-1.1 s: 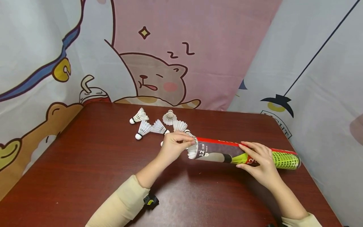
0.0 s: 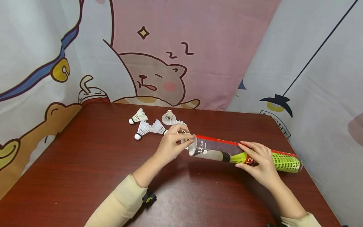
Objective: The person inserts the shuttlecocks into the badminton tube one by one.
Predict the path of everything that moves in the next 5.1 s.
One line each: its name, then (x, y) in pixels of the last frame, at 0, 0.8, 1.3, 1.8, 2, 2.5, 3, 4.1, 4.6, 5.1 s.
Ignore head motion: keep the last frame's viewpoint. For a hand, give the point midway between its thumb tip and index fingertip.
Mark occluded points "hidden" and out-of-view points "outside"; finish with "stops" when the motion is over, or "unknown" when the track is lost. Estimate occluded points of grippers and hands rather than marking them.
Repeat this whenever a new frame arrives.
bluish-white shuttlecock: (142, 130) (142, 130) (142, 130) (138, 132) (136, 133) (136, 134) (142, 126) (187, 134) (192, 141) hidden
left hand: (198, 139) (163, 120) (152, 122) (143, 125) (137, 125) (135, 129) (139, 123) (182, 136) (193, 144) (198, 149)

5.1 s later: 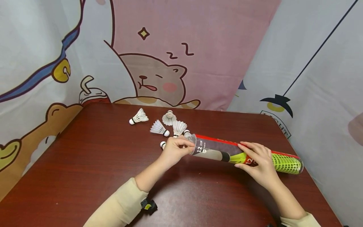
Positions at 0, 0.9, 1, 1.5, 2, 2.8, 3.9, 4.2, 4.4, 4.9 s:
bluish-white shuttlecock: (159, 129) (159, 129) (159, 129) (159, 129) (159, 129) (160, 129) (167, 125) (175, 128) (179, 130) (190, 138)
left hand: (199, 148) (189, 138) (184, 135) (167, 124) (156, 124) (156, 129) (164, 127) (170, 129) (174, 132) (186, 140)

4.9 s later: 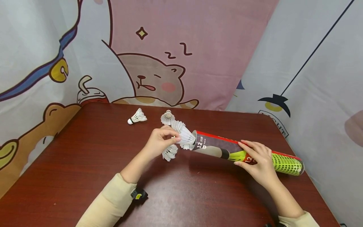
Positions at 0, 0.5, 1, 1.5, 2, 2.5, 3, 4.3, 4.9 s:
ragged white feather shuttlecock: (169, 152) (169, 152) (169, 152) (169, 152) (169, 152) (169, 152) (169, 151) (166, 143) (179, 144)
left hand: (184, 139) (191, 145) (195, 148) (195, 150) (182, 137) (175, 138) (174, 149) (166, 136) (177, 135)

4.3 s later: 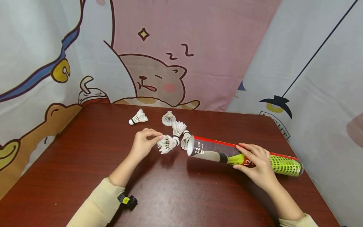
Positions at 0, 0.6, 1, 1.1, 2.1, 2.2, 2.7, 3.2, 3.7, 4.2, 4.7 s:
ragged white feather shuttlecock: (168, 144) (180, 145) (186, 145) (187, 144) hidden hidden hidden hidden hidden hidden hidden
white feather shuttlecock: (178, 129) (178, 129) (178, 129) (178, 129) (178, 129) (178, 129) (178, 129) (178, 129) (178, 129) (177, 133) (174, 136)
left hand: (167, 137) (179, 136) (190, 136) (192, 137) (197, 146) (198, 147) (197, 138) (191, 132) (184, 122) (181, 123) (175, 130)

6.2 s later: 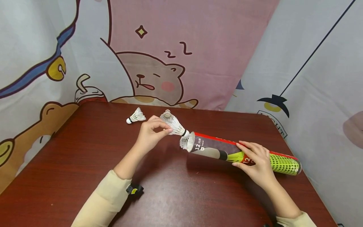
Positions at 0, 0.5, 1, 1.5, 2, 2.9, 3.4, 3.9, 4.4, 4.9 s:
white feather shuttlecock: (178, 127) (183, 133) (189, 141) hidden hidden hidden hidden hidden hidden hidden
left hand: (174, 130) (180, 136) (192, 145) (197, 147) (197, 149) (173, 118) (167, 114) (167, 114) (165, 115) (164, 116)

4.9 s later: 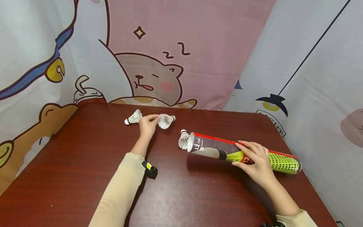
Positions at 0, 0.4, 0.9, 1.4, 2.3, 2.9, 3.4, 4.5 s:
off-white feather shuttlecock: (166, 121) (170, 123) (172, 131) (176, 140) (185, 146) hidden hidden hidden
left hand: (163, 116) (166, 118) (167, 126) (172, 133) (189, 139) (195, 144) (193, 140) (151, 112)

